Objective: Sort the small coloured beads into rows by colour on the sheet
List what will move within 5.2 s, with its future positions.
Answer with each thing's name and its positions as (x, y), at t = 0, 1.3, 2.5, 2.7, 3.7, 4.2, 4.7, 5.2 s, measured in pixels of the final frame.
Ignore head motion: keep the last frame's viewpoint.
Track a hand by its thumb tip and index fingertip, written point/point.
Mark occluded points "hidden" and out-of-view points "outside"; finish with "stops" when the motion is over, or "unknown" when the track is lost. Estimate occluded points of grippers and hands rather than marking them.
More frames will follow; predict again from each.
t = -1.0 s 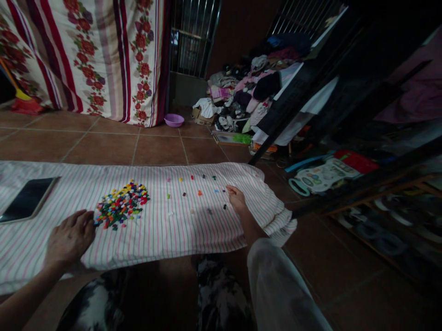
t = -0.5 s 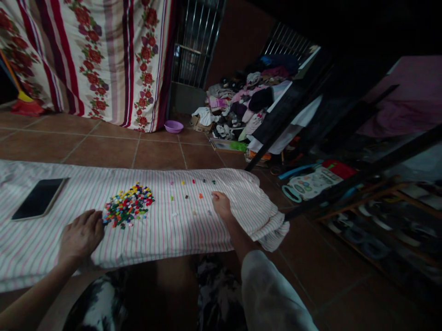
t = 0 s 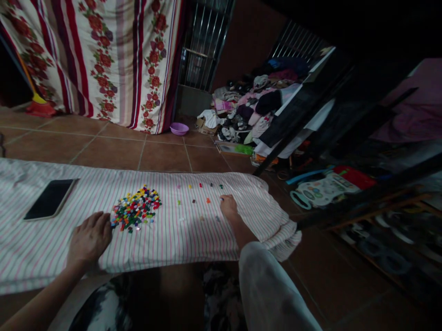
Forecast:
small purple bead: (221, 198) (217, 197) (231, 199) (230, 199) stops
right hand: (225, 202)/(220, 198) (219, 201)/(216, 198) (235, 201)/(230, 199) (233, 201)/(228, 199) (230, 202)/(226, 199) (239, 204)/(234, 201) (209, 267)/(203, 261) (179, 294)/(173, 292)

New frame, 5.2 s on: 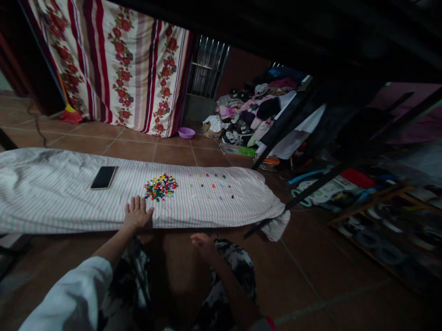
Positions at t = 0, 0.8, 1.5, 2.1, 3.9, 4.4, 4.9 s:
small red bead: hidden hidden hidden hidden (166, 199) (173, 197) (204, 178)
left hand: (151, 209)/(143, 200) (155, 215)/(148, 204) (156, 216)/(148, 204) (141, 239)/(144, 242) unknown
right hand: (195, 241)/(190, 241) (169, 204)/(164, 202) (165, 201)/(162, 201) (166, 202)/(164, 201) (166, 203)/(166, 201) (172, 200)/(172, 198) (204, 181)/(202, 180)

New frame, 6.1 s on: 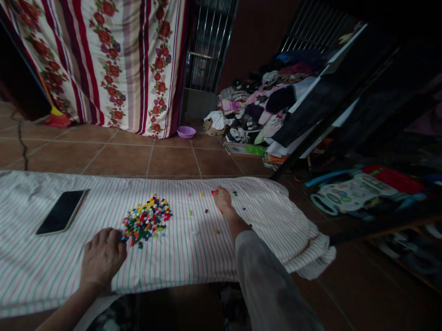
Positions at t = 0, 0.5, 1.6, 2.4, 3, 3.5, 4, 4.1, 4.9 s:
right hand: (217, 193)/(214, 193) (218, 193)/(214, 193) (165, 234)/(160, 230) (164, 233)/(161, 226) (172, 226)/(167, 220) (170, 225)/(164, 214) (169, 226)/(165, 215) (168, 228)/(165, 219) (173, 222)/(168, 213)

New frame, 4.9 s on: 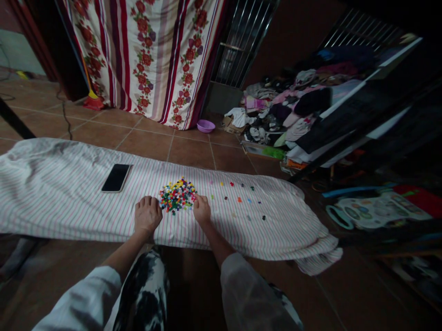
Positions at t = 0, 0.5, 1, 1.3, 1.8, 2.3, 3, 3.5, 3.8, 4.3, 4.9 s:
small purple bead: hidden hidden hidden hidden (189, 187) (225, 189) (262, 204) stops
right hand: (198, 202)/(193, 195) (198, 199)/(193, 190) (193, 189)/(190, 186) (192, 188)/(188, 188) (190, 188)/(187, 188) (225, 192)/(222, 190) (264, 207)/(261, 203) (263, 207)/(259, 204) (262, 206)/(260, 202) (261, 206)/(258, 203) (261, 200)/(257, 196)

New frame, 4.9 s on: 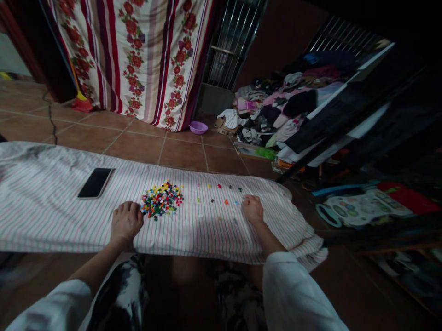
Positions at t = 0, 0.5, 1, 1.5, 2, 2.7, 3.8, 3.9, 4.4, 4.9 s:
right hand: (247, 201)/(244, 197) (191, 201)/(186, 197) (180, 204)/(177, 199) (174, 208)/(169, 202) (166, 209)/(163, 202) (162, 209)/(159, 203) (157, 200)/(156, 201) (156, 200)/(155, 201) (158, 197)/(156, 200) (159, 199)/(158, 198)

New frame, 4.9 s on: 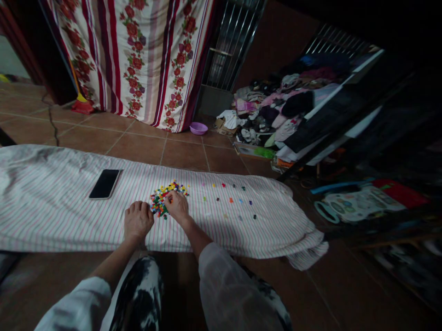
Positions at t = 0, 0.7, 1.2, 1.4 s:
small grey bead: (166, 198) (225, 211) (245, 218) (242, 218)
right hand: (167, 198)/(167, 198) (226, 213)/(223, 211) (248, 220)/(244, 217) (246, 221)/(242, 217)

